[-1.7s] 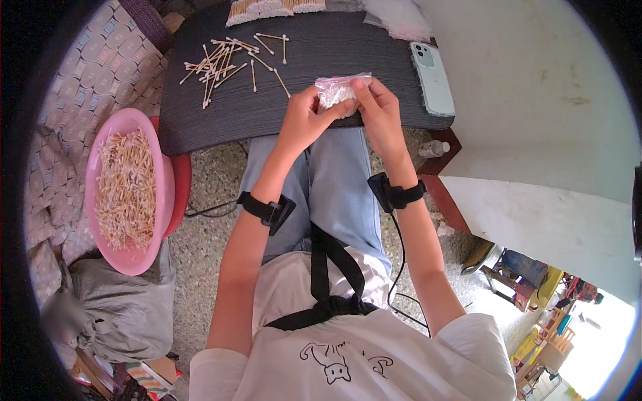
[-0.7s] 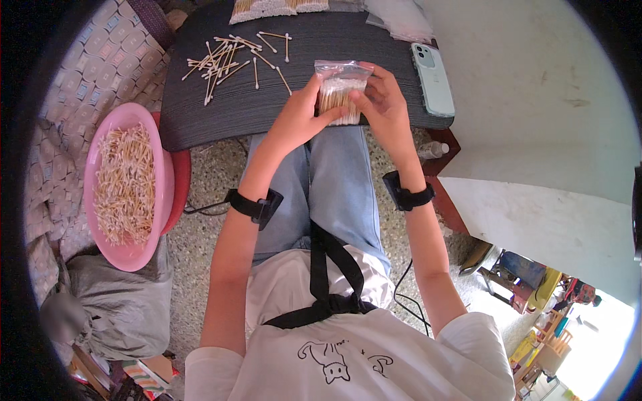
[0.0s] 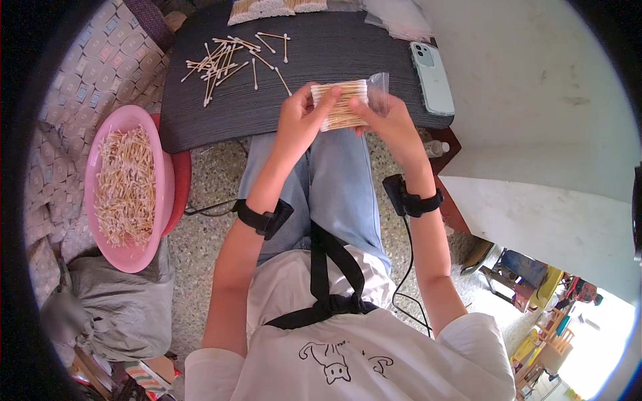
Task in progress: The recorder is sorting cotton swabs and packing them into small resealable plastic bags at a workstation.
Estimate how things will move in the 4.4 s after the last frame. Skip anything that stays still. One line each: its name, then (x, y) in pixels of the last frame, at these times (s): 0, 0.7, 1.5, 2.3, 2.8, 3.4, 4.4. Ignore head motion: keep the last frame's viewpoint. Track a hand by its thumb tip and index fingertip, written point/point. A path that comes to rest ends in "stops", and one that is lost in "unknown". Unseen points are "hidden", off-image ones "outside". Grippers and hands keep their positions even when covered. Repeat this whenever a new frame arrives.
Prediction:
small zip bag of cotton swabs: (345, 103) (347, 106) (351, 105) (348, 105) (348, 109) (349, 117) (349, 117)
left hand: (334, 89)/(333, 93) (331, 86)/(336, 89) (348, 110)/(341, 101) (328, 98)/(332, 95) (333, 106)/(332, 89) (334, 104)/(337, 100) (363, 129)/(355, 120)
right hand: (349, 102)/(349, 106) (359, 89)/(352, 101) (369, 84)/(358, 92) (358, 96)/(351, 112) (357, 100)/(353, 96) (357, 97)/(355, 105) (357, 106)/(352, 111)

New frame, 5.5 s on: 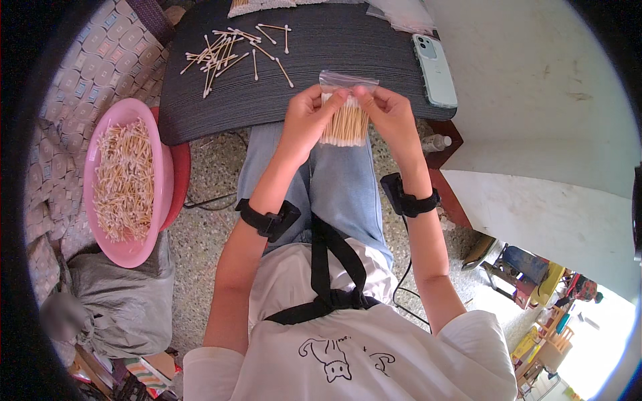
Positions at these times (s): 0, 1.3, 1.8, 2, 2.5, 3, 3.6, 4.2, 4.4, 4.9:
small zip bag of cotton swabs: (346, 112) (341, 94) (345, 85) (350, 85) (348, 96) (349, 81) (345, 81) (339, 84) (340, 84) (337, 97)
wooden cotton swab: (284, 72) (284, 72) (284, 72) (284, 72) (284, 72) (284, 72) (324, 48) (383, 78) (381, 85) (366, 89)
left hand: (342, 92)/(345, 93) (332, 75)/(339, 72) (340, 70)/(340, 65) (346, 78)/(345, 68) (335, 64)/(338, 68) (253, 70)/(262, 69) (315, 98)/(318, 86) (327, 107)/(332, 83) (332, 100)/(333, 71) (323, 92)/(326, 68)
right hand: (357, 92)/(350, 94) (355, 72)/(342, 73) (361, 71)/(353, 69) (357, 79)/(352, 72) (364, 69)/(358, 75) (360, 57)/(370, 54) (342, 66)/(347, 64) (400, 86)/(399, 81) (398, 93)/(396, 89) (384, 94)/(380, 91)

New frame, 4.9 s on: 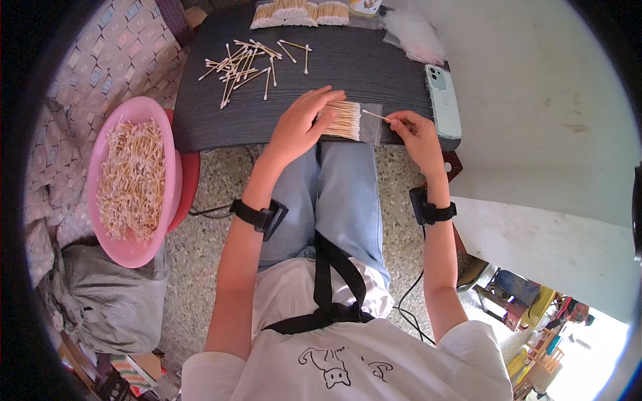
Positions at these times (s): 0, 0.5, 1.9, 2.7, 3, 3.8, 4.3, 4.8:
wooden cotton swab: (306, 59) (306, 59) (306, 59) (316, 57) (351, 58) (365, 123) (363, 122) (354, 120)
left hand: (337, 115)/(341, 92) (337, 109)/(339, 92) (335, 106)/(340, 95) (322, 106)/(330, 94) (319, 103)/(327, 93) stops
right hand: (393, 121)/(389, 118) (380, 120)/(378, 115) (363, 112)/(364, 111) (319, 64)/(328, 58) (366, 75)/(369, 74) (381, 128)/(378, 130) (379, 128)/(373, 128) (359, 121)/(361, 122)

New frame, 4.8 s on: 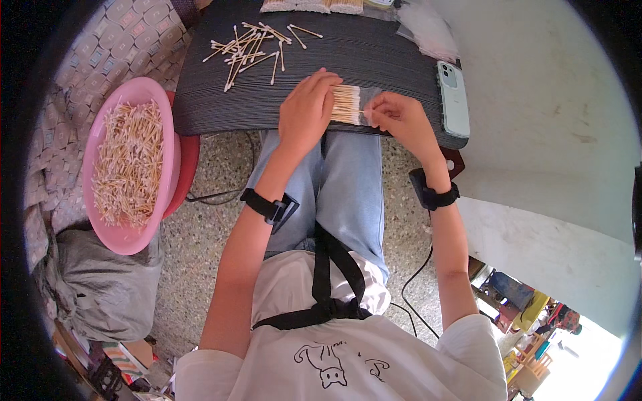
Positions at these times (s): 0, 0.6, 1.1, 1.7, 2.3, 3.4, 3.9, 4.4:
wooden cotton swab: (307, 31) (307, 31) (307, 31) (306, 31) (355, 50) (369, 77) stops
wooden cotton swab: (297, 37) (297, 37) (297, 37) (297, 37) (352, 51) (384, 111) (365, 109) hidden
right hand: (367, 113)/(369, 114) (370, 115)/(367, 115) (361, 109)/(362, 111) (308, 48)/(321, 36) (366, 59)/(368, 55) (397, 119)/(394, 119) (376, 114)/(376, 114) (362, 106)/(364, 107)

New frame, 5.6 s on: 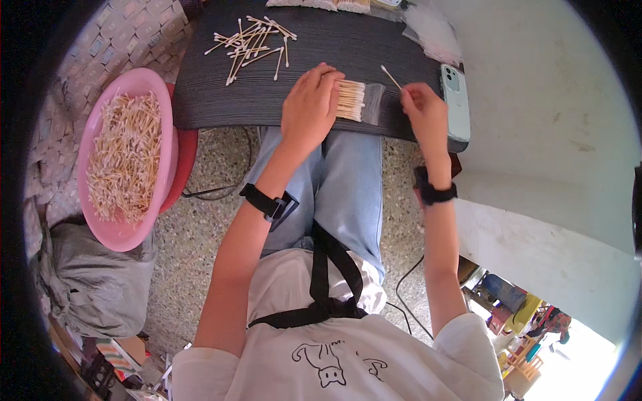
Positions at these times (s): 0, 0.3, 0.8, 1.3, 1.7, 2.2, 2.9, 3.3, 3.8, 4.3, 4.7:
wooden cotton swab: (392, 78) (385, 107) (378, 105) (376, 96) (378, 91) (372, 92) (364, 88) hidden hidden hidden hidden
right hand: (398, 94)/(401, 91) (402, 118)/(398, 119) (394, 113)/(391, 114) (390, 100)/(387, 102) (395, 99)/(393, 99) (386, 94)/(384, 95) (373, 93)/(373, 92) (364, 96)/(365, 89) (381, 86)/(381, 77) (367, 96)/(370, 81) (365, 92)/(363, 81)

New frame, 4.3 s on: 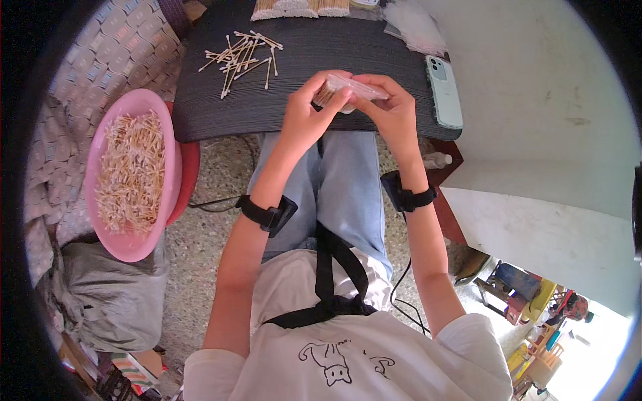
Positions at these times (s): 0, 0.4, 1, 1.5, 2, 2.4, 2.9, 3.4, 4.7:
small zip bag of cotton swabs: (346, 94) (345, 100) (337, 102) (338, 103) (340, 119) (334, 120) (346, 128) (347, 131) (332, 138)
left hand: (352, 92)/(346, 80) (339, 86)/(341, 77) (328, 79)/(331, 78) (322, 79)/(324, 74) (335, 96)/(336, 88) (325, 93)/(326, 87) (342, 104)/(341, 98) (320, 103)/(320, 95) (329, 106)/(327, 101)
right hand: (354, 94)/(355, 80) (352, 91)/(349, 81) (364, 78)/(361, 74) (368, 82)/(364, 76) (347, 92)/(345, 87) (353, 94)/(351, 90) (355, 98)/(356, 94) (376, 93)/(369, 93) (345, 111)/(348, 103)

